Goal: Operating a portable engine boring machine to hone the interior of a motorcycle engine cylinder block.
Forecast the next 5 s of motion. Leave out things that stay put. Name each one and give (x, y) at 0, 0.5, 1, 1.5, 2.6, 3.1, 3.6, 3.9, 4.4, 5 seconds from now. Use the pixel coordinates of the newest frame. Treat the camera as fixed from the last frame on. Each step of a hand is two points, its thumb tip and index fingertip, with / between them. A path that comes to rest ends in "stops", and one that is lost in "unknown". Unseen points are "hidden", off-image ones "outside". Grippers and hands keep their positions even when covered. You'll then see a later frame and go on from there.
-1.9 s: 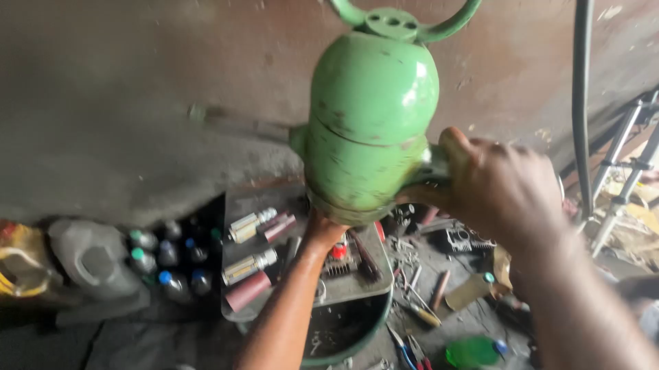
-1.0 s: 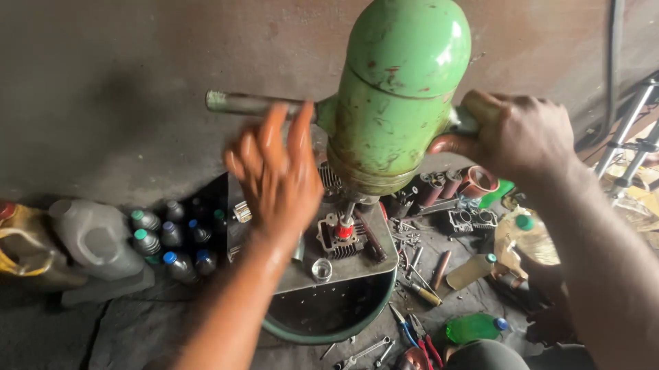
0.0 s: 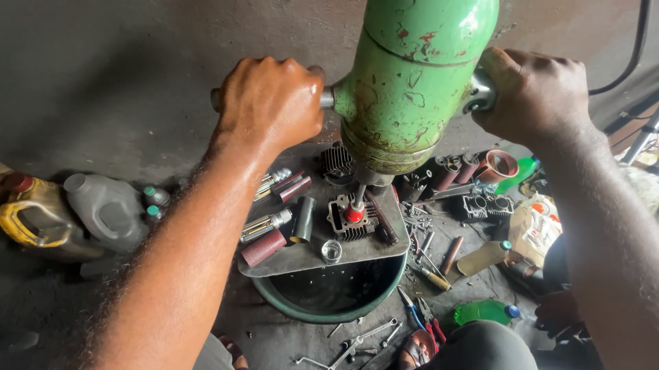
green two-handled boring machine: (414, 72) (406, 83) (404, 95) (404, 103) (415, 79) (412, 86) (397, 104) (400, 116) (417, 91) (410, 80)
left hand: (312, 106)/(308, 93) (308, 113)/(303, 101) (313, 126)/(307, 110) (312, 136)/(305, 130) (296, 107)/(297, 109) (298, 96)/(300, 77) (301, 124)/(296, 97) (300, 124)/(298, 117) (309, 122)/(293, 126) (299, 91)/(298, 74)
right hand: (485, 97)/(481, 55) (477, 106)/(476, 72) (475, 114)/(474, 86) (468, 118)/(468, 94) (488, 91)/(501, 71) (498, 116)/(503, 94) (480, 117)/(478, 111) (467, 130)/(469, 120) (483, 101)/(492, 84) (507, 102)/(513, 82)

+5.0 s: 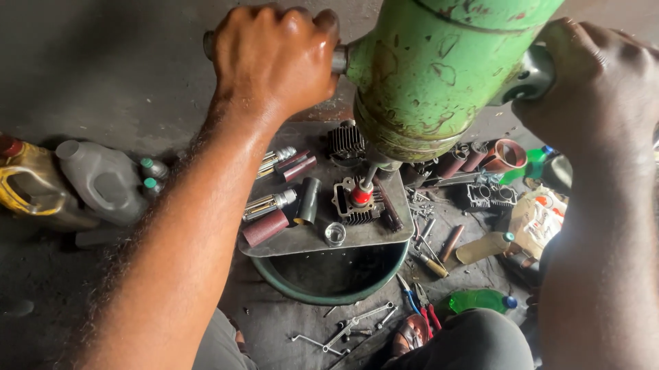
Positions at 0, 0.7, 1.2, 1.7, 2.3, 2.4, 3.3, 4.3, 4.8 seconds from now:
green two-handled boring machine: (438, 49) (428, 79) (439, 70) (445, 47) (422, 73) (420, 76) (443, 54) (432, 86) (445, 68)
left hand: (314, 56)/(315, 37) (313, 89)/(316, 71) (317, 96)/(303, 107) (301, 70)/(302, 56) (301, 88)/(296, 67) (301, 88)/(297, 70) (304, 75)/(306, 71) (313, 90)/(312, 85) (320, 88)/(309, 96)
right hand: (540, 79)/(551, 56) (506, 89)/(507, 86) (505, 88)/(518, 68) (530, 78)/(542, 54) (509, 87)/(511, 74) (506, 89)/(508, 77) (522, 78)/(538, 50) (512, 103)/(516, 90) (504, 77)/(521, 58)

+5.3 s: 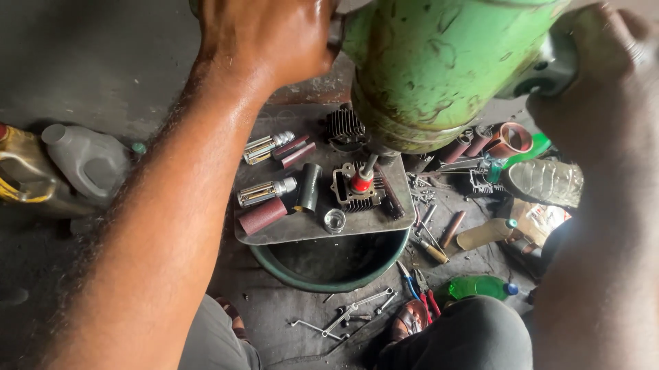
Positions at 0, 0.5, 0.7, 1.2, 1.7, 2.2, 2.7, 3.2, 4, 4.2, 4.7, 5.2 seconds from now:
green two-handled boring machine: (441, 41) (428, 61) (432, 72) (445, 51) (440, 43) (425, 68) (444, 55) (446, 45) (435, 82) (452, 63) (447, 44) (443, 69)
left hand: (316, 38)/(314, 13) (307, 68)/(313, 41) (311, 77)/(310, 73) (322, 73)/(303, 74) (305, 52)/(313, 26) (310, 82)/(308, 59) (320, 85)/(305, 93) (311, 50)/(311, 21) (318, 101)/(309, 109) (323, 87)/(312, 96) (308, 37)/(306, 21) (309, 77)/(319, 48)
right hand: (548, 90)/(561, 54) (538, 91)/(537, 80) (519, 92)/(520, 81) (525, 59)/(542, 37) (566, 93)/(568, 75) (526, 80)/(522, 74) (516, 66)/(525, 49) (564, 91)/(566, 66) (501, 78)/(506, 73) (506, 66)/(527, 48) (559, 93)/(570, 69) (537, 102)/(540, 93)

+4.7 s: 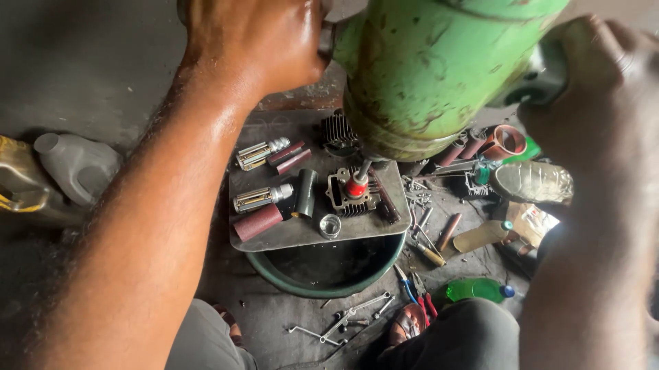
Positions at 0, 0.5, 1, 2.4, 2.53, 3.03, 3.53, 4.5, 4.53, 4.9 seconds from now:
green two-handled boring machine: (435, 46) (432, 71) (447, 68) (445, 74) (448, 59) (440, 45) (434, 71) (435, 51) (435, 51) (436, 67)
left hand: (298, 42)/(295, 26) (301, 80)/(310, 52) (315, 96)/(309, 106) (314, 104)/(312, 109) (308, 83)/(303, 91) (306, 50)/(304, 29) (304, 82)/(298, 76) (312, 59)/(308, 36) (312, 59)/(308, 36) (305, 80)/(298, 79)
right hand: (545, 92)/(555, 68) (525, 101)/(527, 92) (493, 68)/(514, 52) (483, 69)/(498, 53) (489, 65)/(510, 38) (533, 95)/(545, 60) (514, 93)/(518, 75) (529, 98)/(547, 72) (529, 100)/(548, 76) (522, 90)/(523, 78)

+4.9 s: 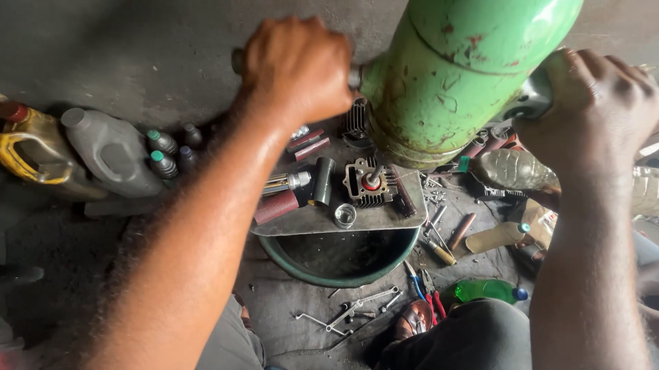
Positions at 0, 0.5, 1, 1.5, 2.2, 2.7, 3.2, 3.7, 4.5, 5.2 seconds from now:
green two-handled boring machine: (463, 67) (487, 56) (470, 49) (457, 79) (473, 48) (489, 49) (485, 46) (459, 33) outside outside
red-topped honing tool: (371, 182) (372, 182) (374, 180) (377, 185) (378, 182) (379, 183) (377, 184) (384, 181) (378, 192) (393, 167)
left hand: (327, 73)/(320, 71) (355, 77)/(343, 78) (333, 42)/(339, 32) (336, 85)/(324, 80) (352, 66)/(341, 69) (360, 65)/(346, 79) (345, 61)/(337, 70) unknown
right hand: (550, 96)/(553, 83) (526, 63)/(536, 40) (563, 92)/(578, 62) (539, 97)/(545, 89) (511, 94)/(557, 34) (512, 82)/(563, 40) (516, 85)/(573, 44) (450, 201)/(547, 103) (368, 192)/(368, 182) (409, 154)/(397, 139)

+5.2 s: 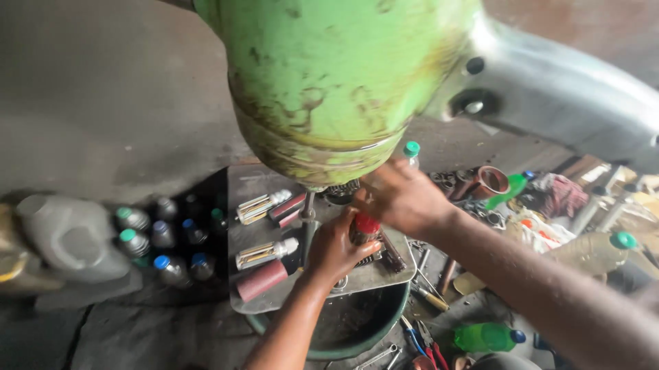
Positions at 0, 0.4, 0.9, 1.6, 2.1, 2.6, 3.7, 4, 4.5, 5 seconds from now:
red-topped honing tool: (364, 228) (312, 288) (304, 273) (278, 285) (278, 285) (278, 285) (278, 285) (278, 285) hidden hidden
small metal piston: (340, 282) (340, 282) (340, 282) (340, 282) (340, 282) (340, 282) (348, 237) (346, 228) hidden hidden
clear ribbed plastic bottle with green cap: (409, 162) (409, 162) (486, 159) (467, 272) (469, 262) (456, 252) (465, 256) (469, 253) (472, 249) (466, 244)
left hand: (379, 245)/(363, 221) (297, 291)/(300, 274) (293, 282)/(294, 268) (341, 234)/(341, 240) (340, 230)/(339, 238) (338, 244)/(330, 232) (348, 254)/(355, 230) (346, 232)/(347, 217) (358, 232)/(350, 226) (359, 214)/(357, 207)
right hand: (380, 207)/(366, 194) (391, 188)/(423, 161) (449, 176)/(473, 154) (446, 269)/(438, 253) (447, 255)/(438, 243) (432, 268)/(438, 227) (439, 251)/(431, 241) (442, 250)/(434, 237) (449, 252)/(440, 235) (444, 243)/(440, 225)

